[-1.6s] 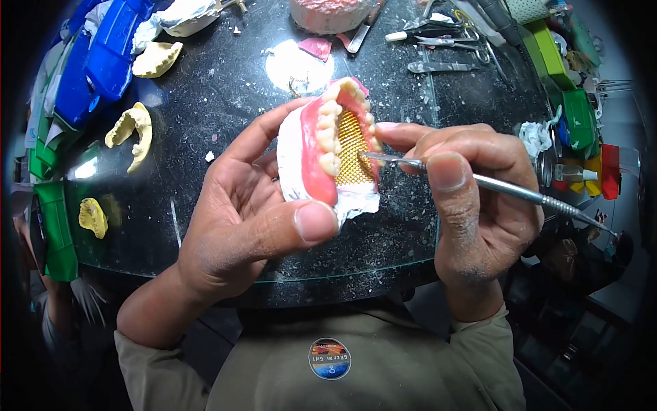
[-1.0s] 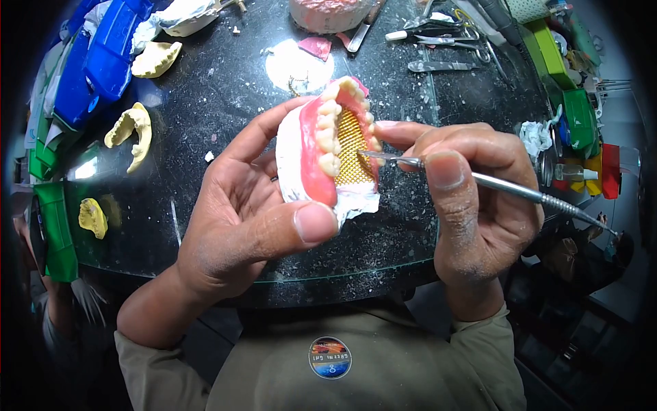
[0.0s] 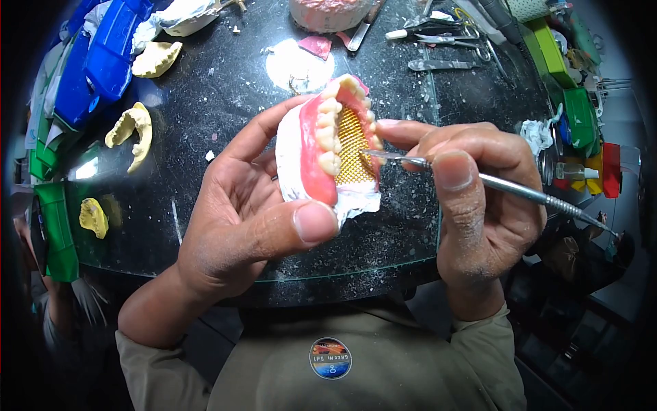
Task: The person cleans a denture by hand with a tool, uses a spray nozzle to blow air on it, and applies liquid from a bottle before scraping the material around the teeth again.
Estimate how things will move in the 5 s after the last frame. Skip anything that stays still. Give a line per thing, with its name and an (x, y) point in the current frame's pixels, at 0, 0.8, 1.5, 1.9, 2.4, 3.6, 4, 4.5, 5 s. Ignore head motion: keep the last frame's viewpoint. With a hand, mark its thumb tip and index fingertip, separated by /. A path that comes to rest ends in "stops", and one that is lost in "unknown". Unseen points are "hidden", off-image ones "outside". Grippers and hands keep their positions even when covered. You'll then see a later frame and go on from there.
double-ended metal wax carver: (493, 182) (508, 188) (507, 193) (558, 204) (540, 239) (528, 162) (495, 170) stops
left hand: (339, 220)/(316, 103) (335, 212)/(313, 100) (329, 206)/(315, 97) (321, 194)/(306, 97) (321, 191)/(297, 99) (327, 211)/(314, 99) stops
right hand: (460, 168)/(444, 155) (496, 176)/(476, 152) (497, 184)/(475, 160) (570, 212)/(556, 185) (534, 221)/(533, 217) (504, 148)/(479, 127) (458, 159)/(445, 143) (453, 157)/(442, 142) unknown

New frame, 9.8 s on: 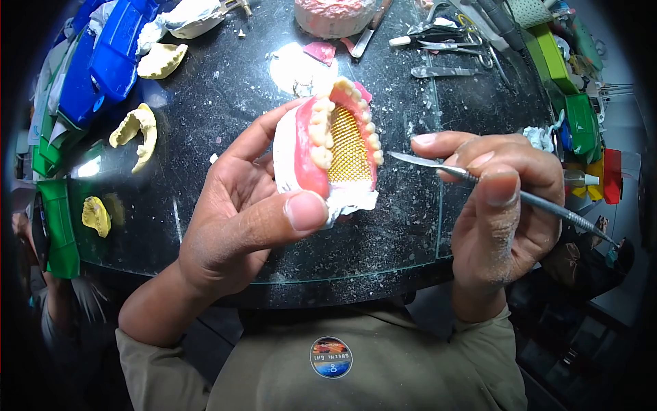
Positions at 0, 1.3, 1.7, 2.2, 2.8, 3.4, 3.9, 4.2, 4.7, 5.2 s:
pink denture with gold mesh on white plaster cast: (327, 149) (324, 149) (324, 152) (340, 160) (334, 157) (338, 157) (328, 153) stops
double-ended metal wax carver: hidden (508, 195) (533, 189) (545, 242) (540, 242) (546, 229) (510, 169) (492, 175) stops
left hand: (329, 207)/(320, 105) (331, 207)/(318, 105) (315, 202)/(306, 106) (330, 203)/(308, 103) (339, 206)/(302, 112) (337, 208)/(321, 107) (330, 210)/(321, 106) (318, 211)/(324, 106) (332, 208)/(321, 106) (330, 209)/(315, 107)

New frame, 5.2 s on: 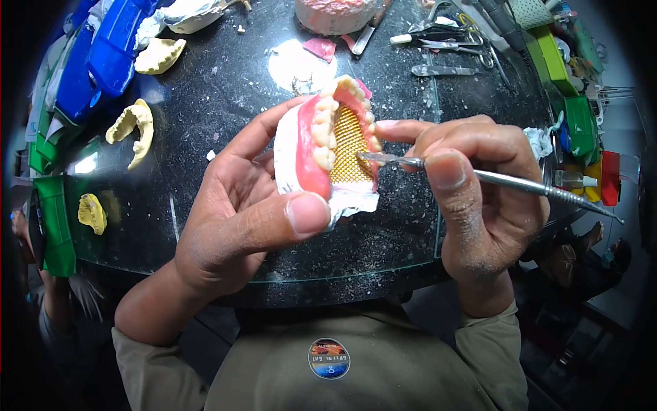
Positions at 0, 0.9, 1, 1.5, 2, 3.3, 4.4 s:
double-ended metal wax carver: (494, 177) (495, 177) (497, 176) hidden hidden hidden (512, 184)
left hand: (332, 209)/(315, 104) (327, 208)/(315, 102) (326, 207)/(315, 103) (323, 196)/(317, 101) unknown

